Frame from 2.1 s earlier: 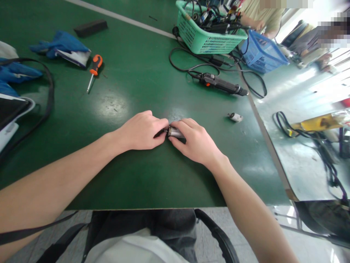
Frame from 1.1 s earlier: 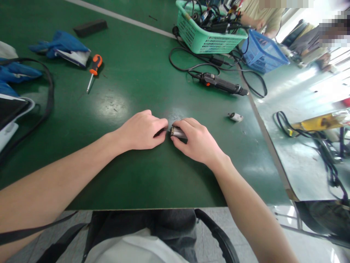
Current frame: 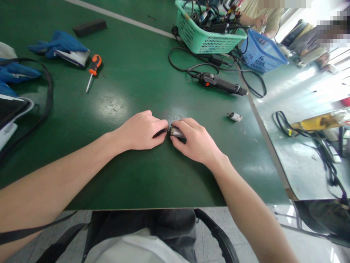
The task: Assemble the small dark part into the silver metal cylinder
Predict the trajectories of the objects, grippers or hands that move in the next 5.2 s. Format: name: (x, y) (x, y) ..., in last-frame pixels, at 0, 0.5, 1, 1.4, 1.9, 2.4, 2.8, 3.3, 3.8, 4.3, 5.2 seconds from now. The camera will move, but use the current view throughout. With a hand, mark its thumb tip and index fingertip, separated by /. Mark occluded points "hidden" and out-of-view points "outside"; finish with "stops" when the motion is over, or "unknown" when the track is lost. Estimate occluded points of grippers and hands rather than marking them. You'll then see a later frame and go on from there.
long silver metal cylinder: (178, 132) (178, 132) (177, 133) (177, 133) (175, 134) (183, 124) (212, 102) (230, 113) (167, 120) (174, 118) (176, 119)
short silver cylinder with dark tip: (235, 117) (235, 117) (235, 117) (235, 117) (235, 117) (235, 117) (231, 118) (229, 118) (166, 127) (174, 127) (174, 139)
small dark part: (161, 133) (161, 133) (161, 133) (161, 133) (162, 130) (161, 130) (161, 130) (162, 130) (160, 126) (161, 123) (160, 128)
left hand: (165, 132)/(161, 134) (165, 132)/(161, 135) (165, 133)/(160, 135) (165, 132)/(160, 135) (169, 134)/(160, 131) (169, 134)/(162, 131) (168, 132)/(161, 131) (168, 132)/(160, 131) (161, 125)/(160, 126) (162, 124)/(162, 122) (161, 125)/(169, 118)
right hand: (174, 137)/(170, 130) (174, 137)/(169, 130) (174, 137)/(168, 131) (174, 137)/(168, 130) (176, 136)/(164, 132) (187, 127)/(177, 122) (210, 104)/(204, 99) (232, 112)/(227, 106) (170, 120)/(161, 114) (181, 128)/(176, 118) (173, 144)/(169, 139)

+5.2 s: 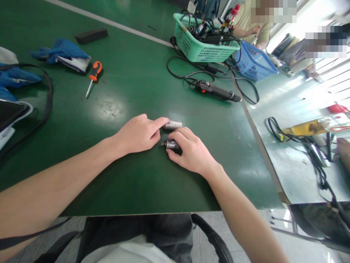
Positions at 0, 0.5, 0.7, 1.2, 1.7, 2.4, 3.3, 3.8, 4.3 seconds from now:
small dark part: (158, 133) (158, 136) (158, 142) stops
left hand: (159, 130)/(167, 124) (159, 135)/(163, 131) (160, 142)/(160, 141) (163, 142)/(157, 141) stops

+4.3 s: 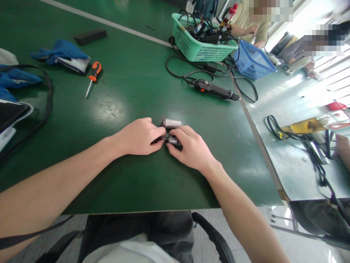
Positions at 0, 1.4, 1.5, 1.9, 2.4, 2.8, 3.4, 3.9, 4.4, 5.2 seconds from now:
short silver cylinder with dark tip: (173, 140) (174, 139) (174, 139) (174, 140) (173, 140) (196, 134) (226, 118) stops
small dark part: (157, 140) (157, 140) (157, 140) (157, 140) (159, 139) (158, 138) (157, 131) (158, 125) stops
left hand: (163, 140)/(158, 140) (163, 139)/(158, 139) (163, 139)/(158, 139) (163, 139)/(158, 139) (164, 140)/(160, 139) (167, 145)/(160, 137) (159, 132)/(156, 132) (158, 127)/(162, 120) (160, 128)/(162, 121) (161, 131)/(162, 127)
right hand: (170, 144)/(169, 139) (170, 144)/(169, 139) (170, 144)/(169, 139) (170, 144)/(169, 139) (170, 144)/(166, 138) (197, 136)/(188, 131) (226, 122)/(224, 111) (218, 116)/(218, 107) (167, 133)/(167, 125) (168, 134)/(168, 126)

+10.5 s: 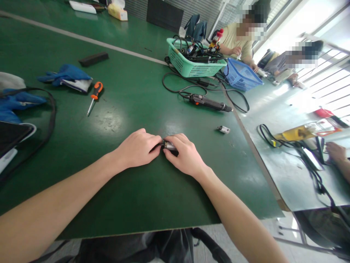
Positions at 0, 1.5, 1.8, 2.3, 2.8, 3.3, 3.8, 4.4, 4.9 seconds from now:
long silver metal cylinder: (170, 146) (219, 124) (190, 128) (164, 133) (169, 133) (170, 134) (169, 131) stops
short silver cylinder with dark tip: (224, 129) (219, 129) (191, 134) (180, 137) (166, 140) (173, 149) (171, 151) stops
small dark part: (156, 147) (157, 145) (159, 142) (156, 135) (158, 139) (158, 145) (157, 150) stops
left hand: (159, 146)/(158, 148) (161, 145)/(157, 147) (158, 143)/(157, 144) (154, 138)/(156, 134) (155, 139)/(163, 131) (157, 139)/(163, 131) (162, 151)/(162, 149) (162, 152)/(159, 152) (163, 152)/(159, 152)
right hand: (166, 149)/(162, 142) (220, 124)/(215, 119) (194, 131)/(187, 126) (167, 137)/(161, 124) (167, 145)/(165, 138) (174, 153)/(170, 146) (171, 154)/(167, 149) (166, 155)/(165, 150) (167, 155)/(165, 150)

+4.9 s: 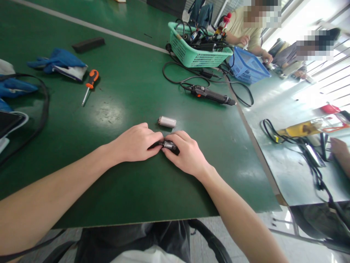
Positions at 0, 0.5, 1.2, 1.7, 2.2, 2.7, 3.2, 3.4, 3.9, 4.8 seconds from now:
short silver cylinder with dark tip: (169, 145) (170, 144) (169, 144) (169, 144) (169, 145) (169, 144) (169, 144) (167, 147) (221, 128) (234, 127)
right hand: (165, 148)/(163, 143) (166, 148)/(164, 143) (166, 148)/(165, 143) (166, 148)/(165, 144) (166, 148)/(165, 143) (166, 148)/(165, 143) (166, 149)/(164, 141) (167, 149)/(158, 145) (221, 129)/(212, 125) (162, 131)/(160, 125)

